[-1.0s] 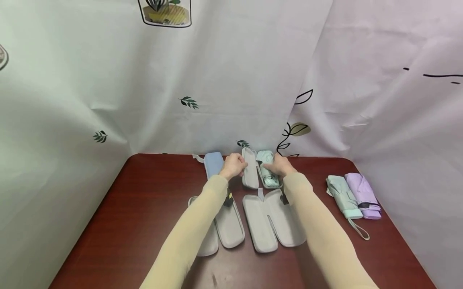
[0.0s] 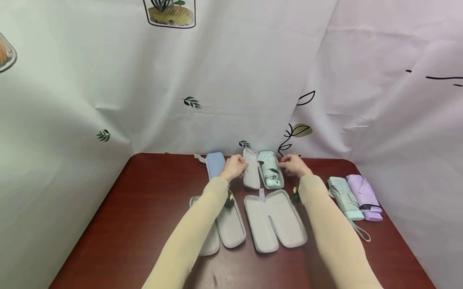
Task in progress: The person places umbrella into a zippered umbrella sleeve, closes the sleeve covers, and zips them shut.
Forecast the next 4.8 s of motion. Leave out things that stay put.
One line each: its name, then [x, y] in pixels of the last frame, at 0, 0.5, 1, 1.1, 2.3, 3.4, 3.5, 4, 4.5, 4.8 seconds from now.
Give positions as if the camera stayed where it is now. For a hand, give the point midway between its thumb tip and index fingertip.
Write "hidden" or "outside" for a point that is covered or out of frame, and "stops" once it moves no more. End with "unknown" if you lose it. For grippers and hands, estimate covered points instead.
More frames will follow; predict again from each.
left hand: [243, 166] [244, 166] [244, 164] [244, 164] [267, 164] [267, 167] [265, 167] [263, 167] [256, 167] [255, 166]
right hand: [278, 164] [278, 169] [278, 170] [278, 170] [279, 170] [275, 166] [274, 168] [271, 170] [267, 171] [267, 173]

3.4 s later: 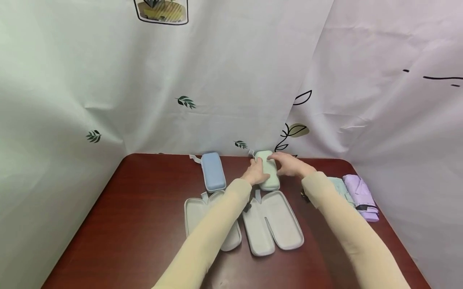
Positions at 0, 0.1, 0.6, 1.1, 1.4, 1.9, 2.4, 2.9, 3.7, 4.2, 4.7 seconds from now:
gray-lined zippered case: [213, 225] [213, 225] [213, 225] [213, 225] [213, 225] [213, 225] [208, 228] [205, 230] [201, 235] stops
left hand: [263, 168] [261, 167] [259, 167] [253, 167] [252, 167] [252, 167] [242, 175] [235, 177] [237, 184] [244, 189] [238, 183]
right hand: [272, 167] [271, 168] [267, 171] [264, 172] [264, 174] [264, 176] [260, 174] [259, 173] [258, 172] [256, 172] [262, 174]

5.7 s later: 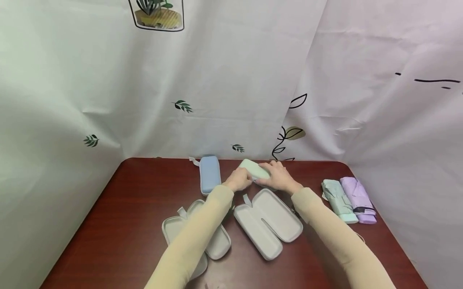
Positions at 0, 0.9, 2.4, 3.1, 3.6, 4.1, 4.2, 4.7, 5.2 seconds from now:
gray-lined zippered case: [268, 223] [262, 228] stops
left hand: [248, 184] [237, 178] [225, 178] [229, 180] [228, 177] [226, 169] [226, 168] [218, 165] [198, 168]
right hand: [256, 174] [256, 175] [249, 175] [247, 171] [247, 174] [251, 169] [251, 168] [260, 167] [276, 178]

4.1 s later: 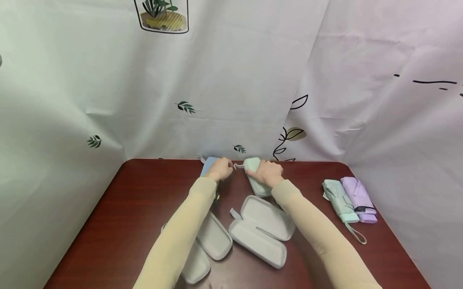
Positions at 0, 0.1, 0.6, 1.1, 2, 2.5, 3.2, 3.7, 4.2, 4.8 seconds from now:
gray-lined zippered case: [197, 243] [197, 243] [197, 243] [197, 243] [197, 243] [197, 241] [198, 236] [199, 231] [200, 228] [200, 227]
left hand: [228, 169] [228, 168] [221, 165] [201, 168] [154, 212] [162, 250] [165, 227] [169, 218] [174, 210] [176, 209]
right hand: [253, 169] [253, 169] [262, 167] [278, 178] [306, 189] [313, 195] [334, 201] [338, 202] stops

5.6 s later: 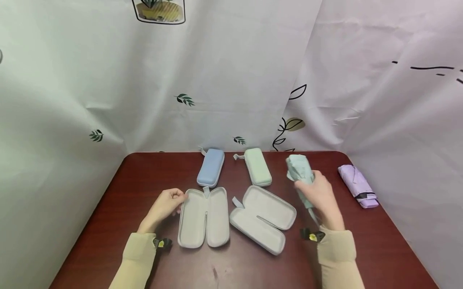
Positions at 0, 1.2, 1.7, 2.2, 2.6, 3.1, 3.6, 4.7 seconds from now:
mint folded umbrella with wrist loop: [303, 180] [214, 192] [212, 207] [215, 213] [218, 213] [223, 216] stops
right hand: [302, 179] [213, 184] [210, 199] [207, 200] [206, 199] [213, 202] [211, 196] [212, 196]

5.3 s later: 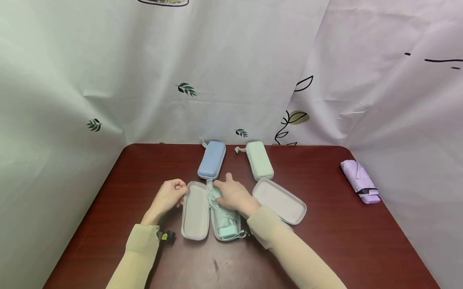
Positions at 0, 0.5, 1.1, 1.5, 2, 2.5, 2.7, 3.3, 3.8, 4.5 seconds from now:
right hand: [211, 194] [207, 196] [209, 194] [237, 230] [238, 230] [240, 232] [240, 230] [236, 236] [231, 229] [231, 201]

